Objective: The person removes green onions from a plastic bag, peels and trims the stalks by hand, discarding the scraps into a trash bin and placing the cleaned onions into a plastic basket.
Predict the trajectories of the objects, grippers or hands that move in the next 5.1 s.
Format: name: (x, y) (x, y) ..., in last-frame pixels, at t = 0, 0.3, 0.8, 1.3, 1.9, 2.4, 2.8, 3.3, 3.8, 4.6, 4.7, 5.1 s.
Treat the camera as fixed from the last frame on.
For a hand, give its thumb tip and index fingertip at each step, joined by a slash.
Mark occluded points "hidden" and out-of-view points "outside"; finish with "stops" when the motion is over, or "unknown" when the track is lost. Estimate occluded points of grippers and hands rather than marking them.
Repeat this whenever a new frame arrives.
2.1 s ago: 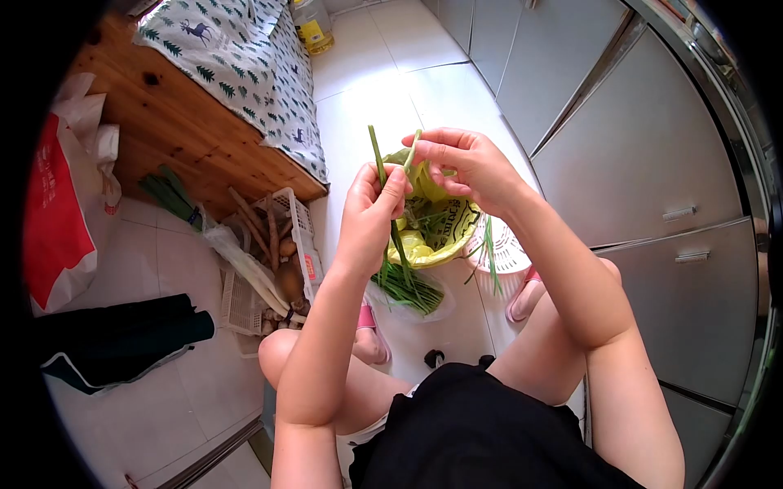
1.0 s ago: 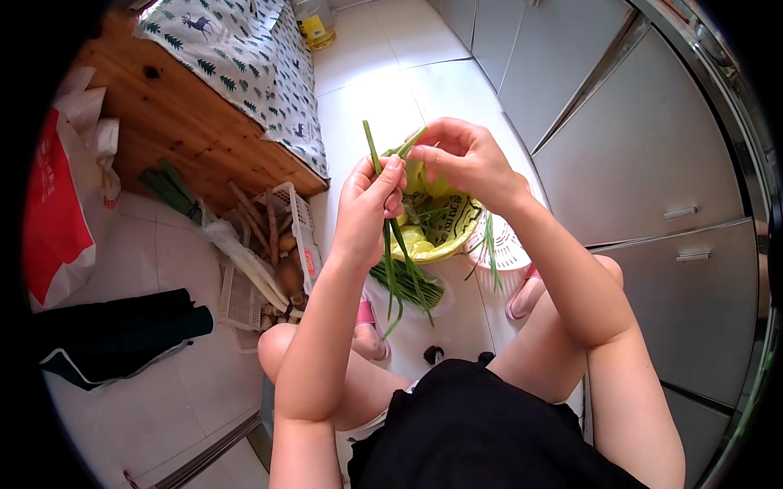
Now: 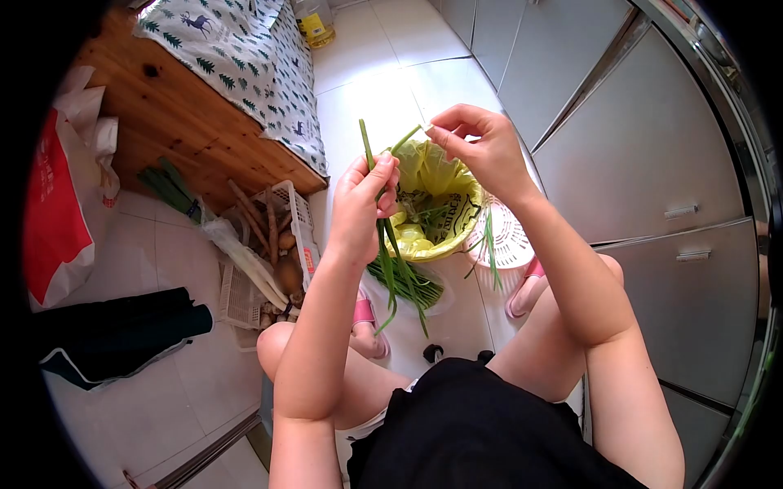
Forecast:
small bunch of green onion stalks: (382, 220) (379, 218) (381, 213) (384, 202) (395, 191) (405, 195) (404, 196) (403, 191) (414, 204) (411, 211) (410, 214) (395, 215)
left hand: (387, 157)/(396, 164) (377, 157)/(389, 156) (373, 159)/(388, 148) (376, 158)/(386, 138) (384, 155)/(383, 133) (370, 148)/(404, 133) (384, 151)/(401, 134) (405, 160)/(412, 147) (388, 153)/(405, 155) (413, 167)/(380, 174) (412, 167)/(379, 175) (396, 159)/(367, 171)
right hand: (433, 133)/(432, 131) (436, 135)/(433, 134) (433, 153)/(427, 150) (411, 170)/(417, 168) (396, 191)/(398, 194) (402, 170)/(389, 177) (400, 171)/(385, 186) (420, 139)/(411, 134) (424, 138)/(414, 141) (415, 154)/(413, 158) (415, 156)/(415, 160) (423, 158)/(419, 156)

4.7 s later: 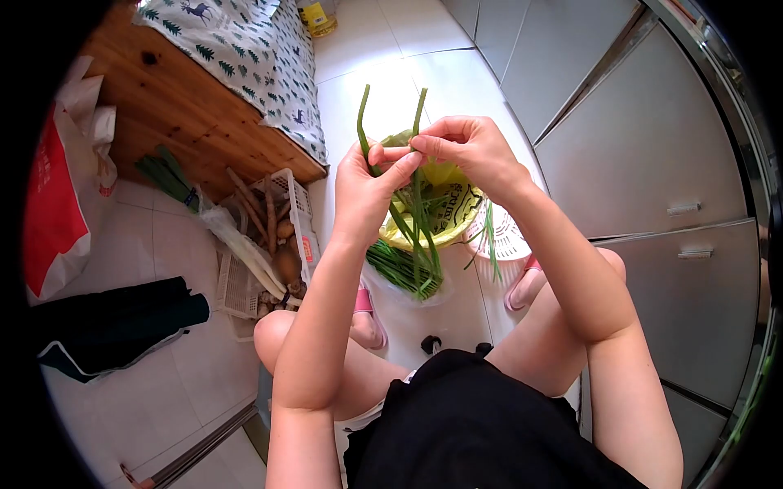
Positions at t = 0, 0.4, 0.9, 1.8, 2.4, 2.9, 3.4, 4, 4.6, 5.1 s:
small bunch of green onion stalks: (411, 202) (395, 202) (389, 206) (379, 211) (382, 208) (385, 209) (384, 208) (384, 210) (381, 209) (377, 209)
left hand: (414, 153)/(379, 161) (397, 145)/(368, 157) (395, 146)/(365, 160) (397, 153)/(367, 165) (394, 155)/(369, 165) (399, 150)/(374, 162) (401, 152)/(372, 162) (404, 154)/(372, 165) (401, 157)/(369, 168) (388, 154)/(363, 168)
right hand: (418, 142)/(417, 147) (425, 145)/(421, 143) (443, 130)/(426, 131) (467, 96)/(454, 91) (431, 105)/(413, 106) (421, 119)/(415, 122) (424, 117)/(420, 122) (436, 104)/(432, 109) (445, 93)/(442, 99) (436, 111)/(436, 117)

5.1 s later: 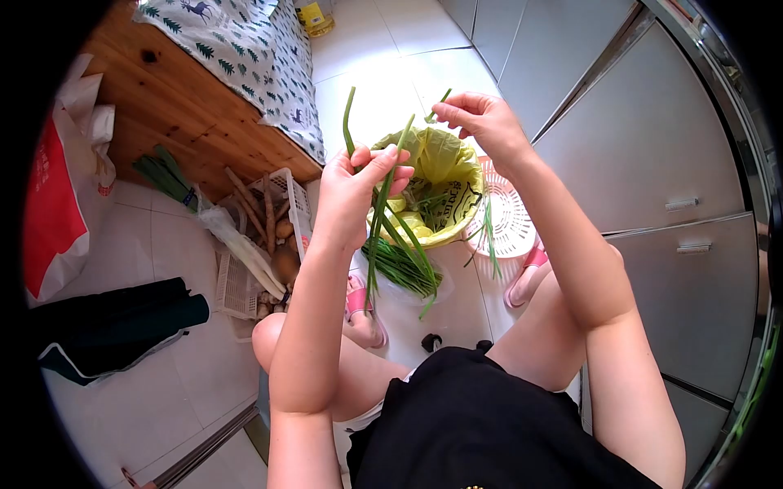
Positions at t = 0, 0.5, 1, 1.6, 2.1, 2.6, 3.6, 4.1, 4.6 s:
small bunch of green onion stalks: (380, 205) (379, 205) (391, 203) (410, 197) (382, 185) (382, 172) (378, 161) (383, 159) (387, 165)
left hand: (391, 150)/(365, 164) (387, 147)/(373, 162) (396, 149)/(379, 162) (413, 164)/(398, 160) (358, 135)/(341, 137) (354, 126)/(363, 114) (361, 133)/(378, 135) (375, 136)/(392, 140) (383, 138)/(402, 141)
right hand: (437, 108)/(437, 114) (430, 136)/(433, 136) (413, 139)/(409, 142) (431, 117)/(409, 126) (399, 180)/(388, 193) (403, 182)/(385, 198) (405, 178)/(405, 159) (409, 173)/(411, 163) (402, 174)/(404, 175)

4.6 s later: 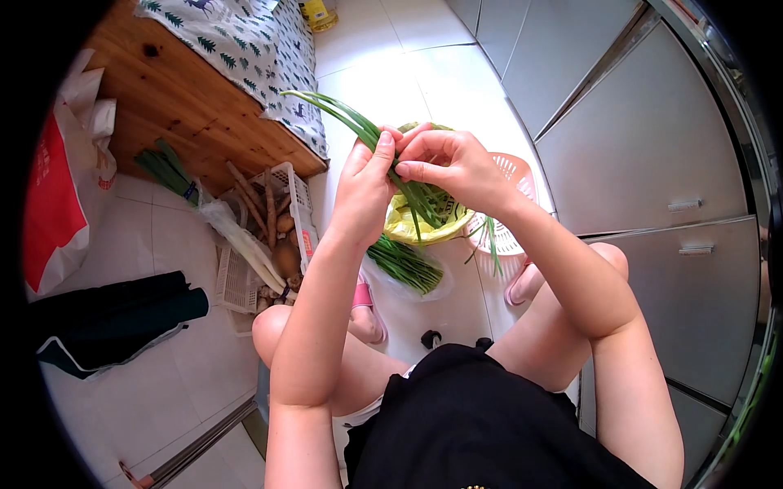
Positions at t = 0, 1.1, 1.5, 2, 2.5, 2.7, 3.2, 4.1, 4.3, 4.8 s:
small bunch of green onion stalks: (388, 159) (361, 156) (360, 155) (356, 153) (378, 148) (381, 150) (389, 140) (388, 150) stops
left hand: (384, 132)/(403, 135) (317, 126)/(330, 125) (313, 130)/(325, 128) (308, 132)/(324, 129) (329, 123)/(345, 122) (343, 120)/(357, 121) (379, 123)/(397, 122) (384, 132)/(402, 132) stops
right hand: (402, 168)/(404, 169) (430, 136)/(425, 133) (431, 137)/(426, 131) (407, 173)/(402, 154) (403, 174)/(403, 191) (402, 170)/(401, 188) (404, 163)/(396, 173) (420, 150)/(413, 154) (421, 151)/(416, 156) (425, 156)/(425, 156)

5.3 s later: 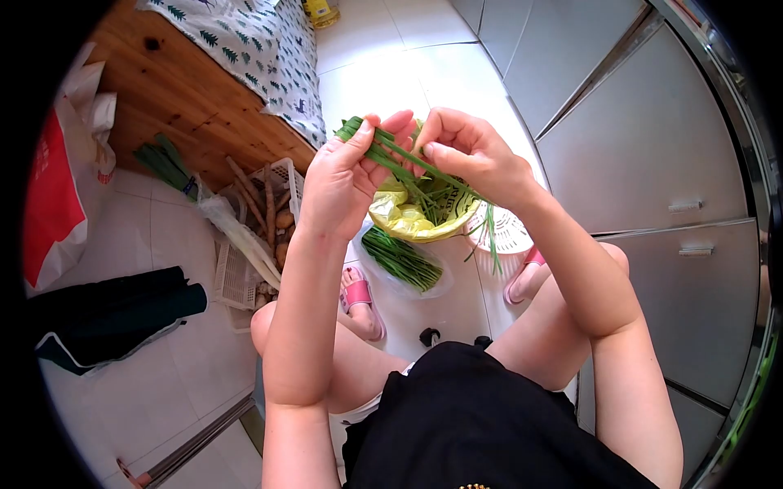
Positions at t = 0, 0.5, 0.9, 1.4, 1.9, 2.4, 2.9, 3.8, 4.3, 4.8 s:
small bunch of green onion stalks: (379, 144) (357, 137) (360, 137) (364, 138) (372, 140) (367, 138) (382, 140) (393, 137) (391, 139) (380, 133)
left hand: (363, 125)/(382, 120) (334, 114)/(350, 110) unknown
right hand: (427, 153)/(427, 154) (429, 136)/(428, 142) (426, 137)/(417, 136) (418, 153)/(404, 152) (436, 143)/(426, 153) (424, 136)/(410, 141) (411, 155)/(390, 164) (402, 167)/(391, 172) (407, 155)/(399, 170) (407, 156)/(402, 166)

